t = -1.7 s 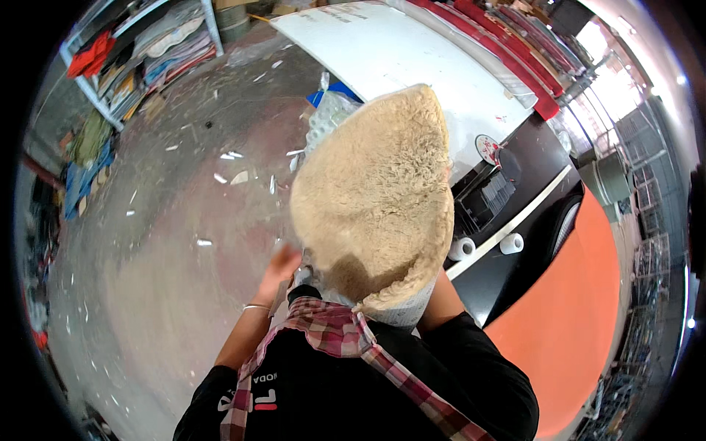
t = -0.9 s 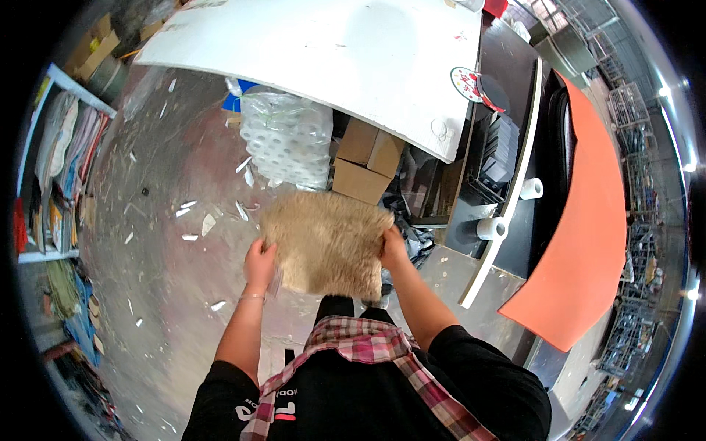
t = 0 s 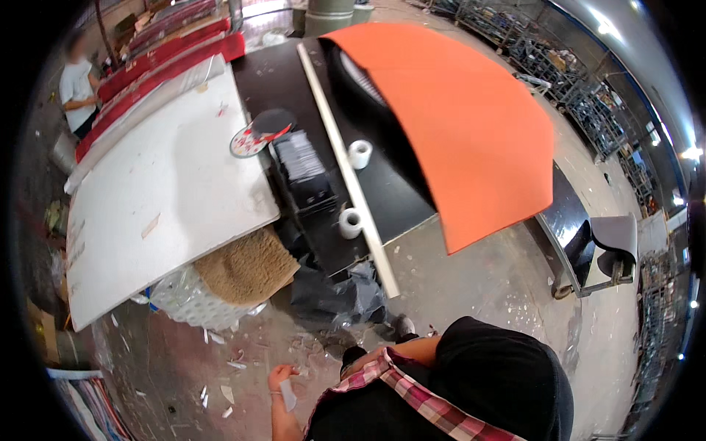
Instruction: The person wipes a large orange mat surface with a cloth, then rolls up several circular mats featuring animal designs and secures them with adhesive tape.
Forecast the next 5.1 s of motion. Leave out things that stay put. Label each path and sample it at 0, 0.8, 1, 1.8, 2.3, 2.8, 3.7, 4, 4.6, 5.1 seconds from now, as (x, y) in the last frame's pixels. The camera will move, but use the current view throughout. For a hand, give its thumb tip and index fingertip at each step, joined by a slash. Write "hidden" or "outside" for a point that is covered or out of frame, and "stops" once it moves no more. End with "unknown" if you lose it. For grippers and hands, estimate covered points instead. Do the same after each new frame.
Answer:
white shipping label: (288, 395) (413, 275) (417, 268) (521, 132) (526, 136) (497, 174) (527, 175) (517, 176) (518, 187) (516, 187)
left hand: (290, 366)/(294, 368) (422, 260)/(418, 263) (420, 243)/(421, 252) (514, 137)/(509, 137) (525, 154)/(521, 155) (490, 184)/(485, 183) (263, 221)/(253, 232) (234, 236)/(230, 243) (243, 228)/(238, 234) (260, 221)/(255, 226)
right hand: (348, 372)/(344, 369) (499, 313)/(493, 311) (505, 299)/(499, 298) (527, 130)/(518, 131) (530, 123)/(522, 124) (501, 160)/(499, 160) (517, 154)/(515, 160) (507, 154)/(503, 158) (508, 167)/(504, 169) (506, 168)/(504, 171)

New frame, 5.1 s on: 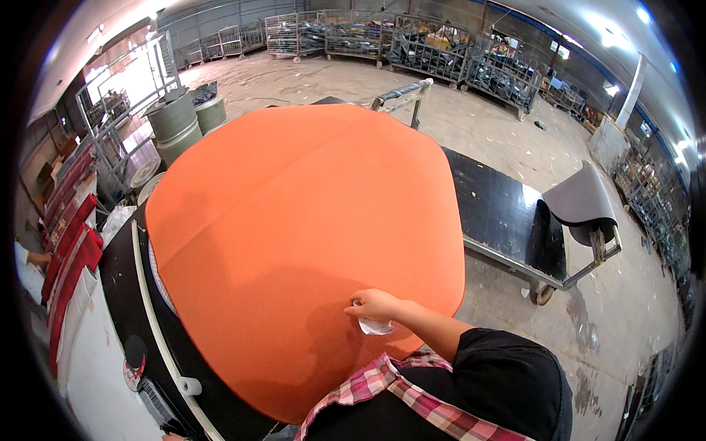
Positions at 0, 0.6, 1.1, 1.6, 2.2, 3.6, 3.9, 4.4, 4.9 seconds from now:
white shipping label: (375, 325) (375, 324) (355, 351) (343, 268) (352, 267) (502, 235) (497, 243) stops
long white plastic strip: (152, 331) (152, 331) (152, 331) (152, 331) (172, 347) (465, 278) (447, 279) (459, 283) (454, 296)
small black card: hidden hidden (196, 385) (307, 242) (329, 194) stops
left hand: (170, 437)/(171, 439) (167, 439)/(165, 439) (192, 403)/(189, 401) (236, 399)/(226, 397) (205, 419)/(214, 423) (397, 401)/(390, 397) (402, 370)/(394, 358) (388, 384)/(388, 376) (386, 393)/(382, 382)
right hand: (346, 313)/(353, 307) (347, 311)/(355, 305) (321, 343)/(320, 335) (316, 264)/(318, 270) (329, 251)/(328, 255) (499, 209)/(495, 210) (492, 219)/(490, 222) (481, 226)/(475, 237) (480, 231)/(473, 242)

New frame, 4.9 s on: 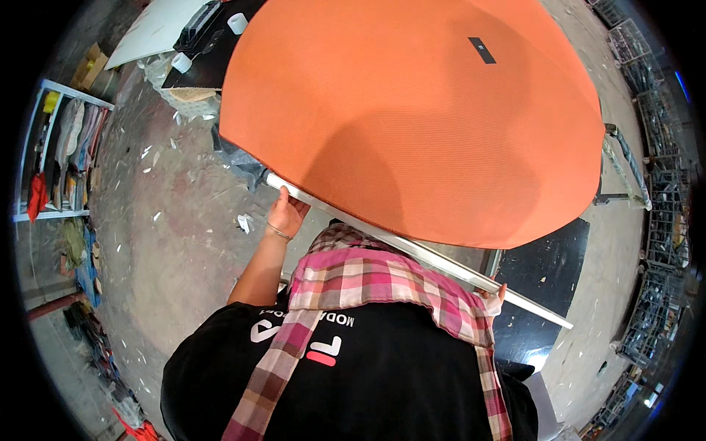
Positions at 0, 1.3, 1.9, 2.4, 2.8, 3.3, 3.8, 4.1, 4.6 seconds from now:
white shipping label: (491, 305) (460, 274) (446, 268) (499, 309) (525, 318) (498, 300) (498, 294) (518, 318) (571, 218)
red mat with orange backing: (414, 105) (414, 105) (424, 128) (448, 149) (460, 155) (416, 107) (416, 102) (431, 96) (445, 97)
long white plastic strip: (419, 254) (399, 220) (411, 223) (464, 269) (477, 277) (373, 229) (375, 223) (403, 190) (448, 128)
left hand: (281, 187)/(297, 184) (228, 150)/(242, 131) (207, 138)/(230, 115) (226, 139)/(243, 128) (218, 145)/(235, 137) (235, 153)/(252, 143) (284, 186)/(290, 165) (292, 156)/(286, 139) (321, 106)/(319, 94)
right hand: (505, 284)/(491, 277) (479, 256)/(465, 248) (473, 250)/(466, 239) (532, 303)/(531, 285) (552, 311)/(550, 295) (526, 290)/(521, 278) (529, 280)/(520, 269) (548, 291)/(551, 297) (515, 176)/(538, 170)

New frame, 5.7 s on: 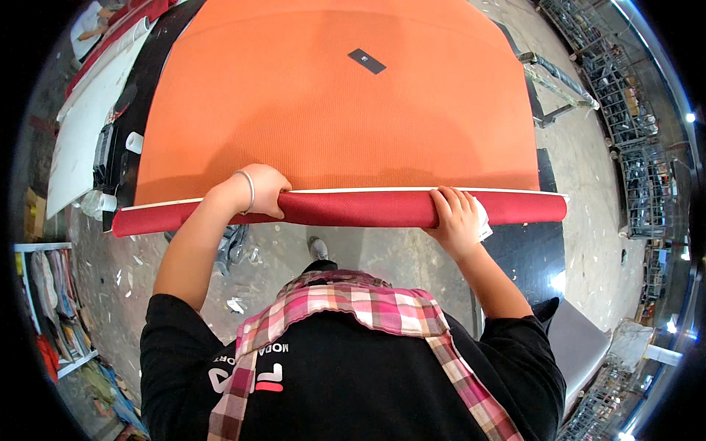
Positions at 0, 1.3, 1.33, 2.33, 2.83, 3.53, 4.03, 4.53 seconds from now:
white shipping label: (483, 224) (472, 144) (461, 141) (460, 73) (448, 43) (432, 20) (437, 6) (350, 33)
red mat with orange backing: (342, 138) (372, 88) (364, 83) (348, 49) (329, 26) (361, 7) outside outside
left hand: (278, 216)/(280, 199) (293, 155)/(309, 122) (293, 151)/(310, 120) (325, 89)/(329, 57) (332, 65)/(339, 26) (339, 21)/(343, 4) (348, 10)/outside (345, 4)/outside
right hand: (426, 223)/(435, 191) (399, 159)/(408, 120) (393, 159)/(403, 115) (398, 88)/(399, 56) (388, 46)/(396, 32) (380, 36)/(392, 2) outside (390, 18)/(378, 14)

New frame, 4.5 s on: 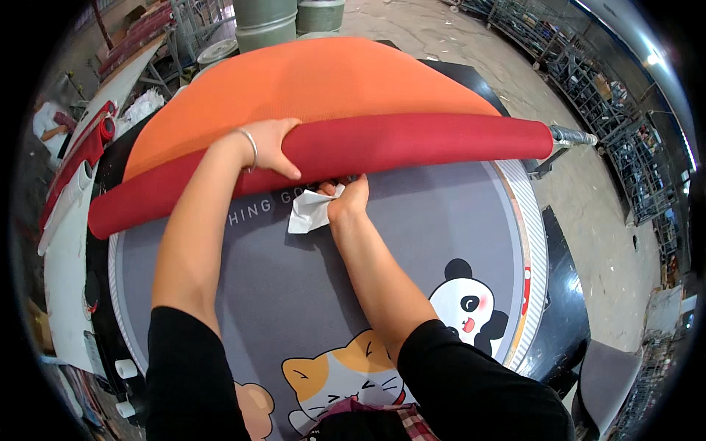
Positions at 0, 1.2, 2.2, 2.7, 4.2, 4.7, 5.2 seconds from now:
white shipping label: (312, 211) hidden (376, 284) (364, 306) (503, 227) (538, 255) hidden
red mat with orange backing: (325, 141) (375, 385) (341, 363) (341, 363) (450, 294) (488, 294) (471, 289)
left hand: (291, 177)/(301, 131) (385, 418)/(381, 368) (353, 310)/(353, 298) (322, 291)/(339, 302) (299, 309)/(291, 303) (259, 342)/(259, 332) (272, 293)/(263, 301)
right hand: (363, 164)/(345, 165) (436, 423)/(460, 397) (431, 223)/(403, 224) (381, 345)/(372, 282) (522, 224)/(517, 223) (559, 257)/(556, 259) (487, 352)/(496, 314)

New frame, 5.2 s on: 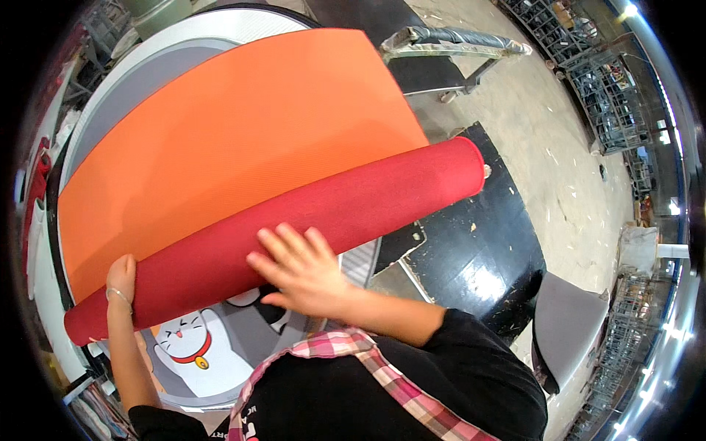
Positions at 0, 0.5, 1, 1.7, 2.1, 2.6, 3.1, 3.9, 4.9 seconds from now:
red mat with orange backing: (287, 226) (125, 257) (93, 222) (117, 198) (125, 275) (158, 367) (112, 373) (105, 408) (105, 408)
white roll of wrapping tape: (95, 348) (95, 348) (95, 348) (95, 348) (95, 348) (95, 348) (98, 345) (97, 295) (122, 313)
left hand: (128, 256)/(130, 263) (145, 251)/(126, 232) (96, 192)/(101, 195) (53, 267)/(64, 275) (74, 333)/(83, 345) (123, 390)/(127, 394) (101, 346)/(97, 346) (103, 315)/(81, 294) (86, 350)/(86, 289)
right hand: (270, 299)/(256, 259) (244, 152)/(261, 145) (179, 127)/(191, 112) (472, 70)/(485, 75) (483, 87)/(485, 91) (331, 195)/(342, 180) (123, 314)/(135, 304) (108, 291)/(108, 274) (121, 303)/(114, 301)

